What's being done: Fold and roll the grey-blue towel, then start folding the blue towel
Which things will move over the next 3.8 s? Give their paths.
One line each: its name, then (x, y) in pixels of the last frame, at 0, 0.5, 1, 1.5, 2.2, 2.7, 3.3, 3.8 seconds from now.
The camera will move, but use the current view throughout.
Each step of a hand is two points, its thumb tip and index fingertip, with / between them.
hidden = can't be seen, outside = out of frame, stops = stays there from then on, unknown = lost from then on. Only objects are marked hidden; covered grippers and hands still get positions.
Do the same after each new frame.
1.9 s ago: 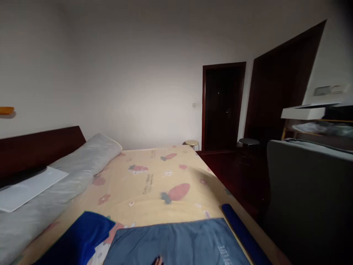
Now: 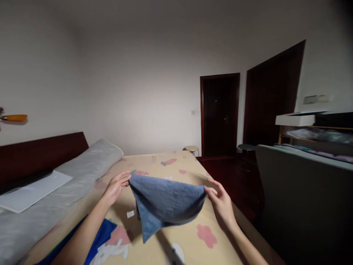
grey-blue towel: (164, 202) (163, 221) (165, 191) (169, 258) stops
left hand: (131, 176)/(131, 173) (125, 185)/(124, 181) (130, 177)/(131, 177) outside outside/(171, 264) outside outside (164, 259)/(170, 240)
right hand: (206, 188)/(207, 183) (191, 178)/(193, 178) (197, 177)/(195, 177) outside outside outside outside (170, 259)/(166, 243)

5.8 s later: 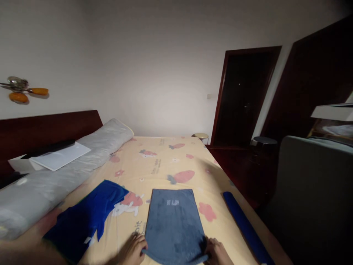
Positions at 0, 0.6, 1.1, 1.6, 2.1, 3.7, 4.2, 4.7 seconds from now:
left hand: (142, 255)/(147, 252) (147, 244)/(140, 251) (146, 247)/(141, 249) (142, 247)/(139, 249) (142, 249)/(140, 249) (140, 262)/(143, 257) (141, 252)/(149, 242) outside/(167, 258)
right hand: (207, 259)/(204, 256) (205, 247)/(211, 258) (208, 250)/(208, 257) outside/(165, 246) outside/(160, 250) unknown

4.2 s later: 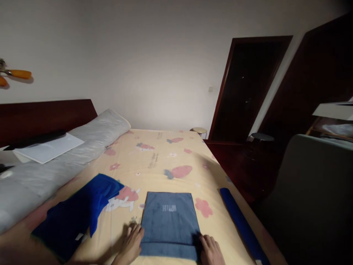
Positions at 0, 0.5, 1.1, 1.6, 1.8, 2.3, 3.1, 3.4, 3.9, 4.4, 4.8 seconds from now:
left hand: (135, 248)/(143, 237) (157, 259)/(162, 252) (148, 256)/(161, 241) (148, 255)/(159, 239) (146, 255)/(158, 239) (146, 257)/(162, 239) (148, 262)/(164, 248) (143, 254)/(157, 243) (147, 253)/(153, 248) (156, 256)/(162, 247) (150, 249)/(158, 239)
right hand: (206, 253)/(197, 237) (169, 258)/(162, 248) (198, 256)/(193, 244) (181, 256)/(177, 242) (196, 254)/(193, 245) (169, 259)/(165, 243) (181, 261)/(172, 247) (192, 258)/(186, 246) (193, 246)/(189, 250) (174, 258)/(166, 245) (185, 252)/(183, 241)

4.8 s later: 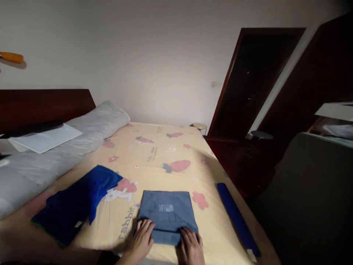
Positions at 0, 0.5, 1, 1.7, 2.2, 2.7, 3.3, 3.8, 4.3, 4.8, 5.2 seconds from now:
left hand: (148, 237)/(156, 228) (148, 236)/(150, 228) (149, 242)/(161, 232) (140, 240)/(152, 228) (143, 236)/(151, 224) (148, 241)/(156, 228) (138, 238)/(150, 225) (143, 235)/(152, 225) (143, 232)/(146, 223) (144, 231)/(152, 224) (143, 243)/(158, 229)
right hand: (181, 241)/(179, 230) (175, 239)/(173, 229) (176, 245)/(172, 235) (187, 241)/(184, 230) (189, 235)/(184, 232) (171, 246)/(165, 227) (193, 241)/(187, 226) (186, 237)/(182, 229) (175, 236)/(172, 225) (185, 237)/(183, 228) (175, 242)/(167, 228)

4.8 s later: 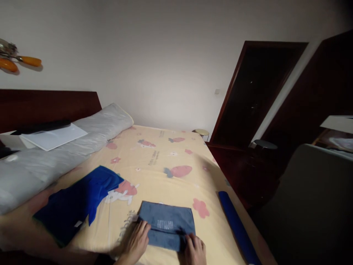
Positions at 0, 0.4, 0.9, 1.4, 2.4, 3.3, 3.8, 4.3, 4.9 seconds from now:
grey-blue towel: (166, 227) (165, 226) (166, 225) (166, 231) (166, 231) (166, 235) (163, 236) (164, 233) (164, 233)
left hand: (142, 236)/(151, 229) (141, 248)/(156, 235) (138, 236)/(149, 226) (142, 238)/(152, 222) (135, 242)/(147, 223) (148, 242)/(164, 227) (147, 244)/(159, 226) (141, 240)/(151, 220) (136, 238)/(150, 223)
right hand: (184, 246)/(182, 236) (173, 250)/(166, 234) (185, 245)/(182, 232) (183, 246)/(178, 228) (191, 250)/(185, 229) (171, 245)/(168, 226) (169, 246)/(162, 228) (183, 244)/(181, 224) (187, 241)/(182, 227)

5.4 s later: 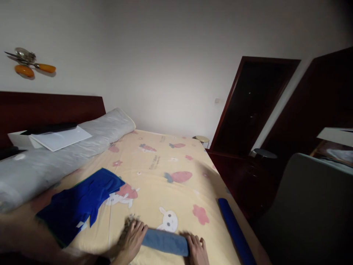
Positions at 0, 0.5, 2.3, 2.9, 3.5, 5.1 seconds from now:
grey-blue towel: (165, 241) (167, 244) (190, 239) (232, 208) (223, 226) (219, 215)
bright blue towel: (81, 204) (81, 204) (81, 204) (81, 204) (81, 204) (90, 192)
right hand: (190, 252)/(183, 238) (193, 258)/(186, 237) (198, 226)/(202, 218) (244, 194)/(251, 194) outside/(235, 257) (219, 229)/(218, 231)

